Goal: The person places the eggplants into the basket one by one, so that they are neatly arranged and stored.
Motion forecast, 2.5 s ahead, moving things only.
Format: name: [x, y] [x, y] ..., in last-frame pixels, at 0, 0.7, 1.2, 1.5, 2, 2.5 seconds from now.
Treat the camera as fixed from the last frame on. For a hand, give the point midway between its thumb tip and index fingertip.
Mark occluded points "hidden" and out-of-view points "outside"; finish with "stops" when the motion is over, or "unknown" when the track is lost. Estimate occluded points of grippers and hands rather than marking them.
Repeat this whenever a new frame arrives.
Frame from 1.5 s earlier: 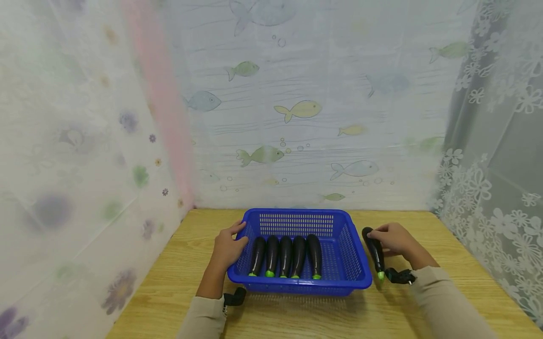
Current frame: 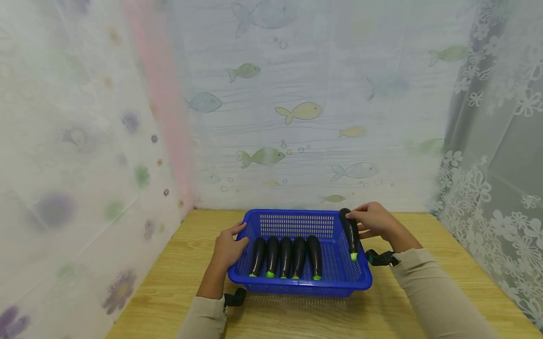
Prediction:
dark purple eggplant with green stem: [350, 233] [336, 236] [328, 246] [327, 249] [325, 250] [329, 254]
right hand: [346, 215] [333, 218] [324, 227] [323, 230] stops

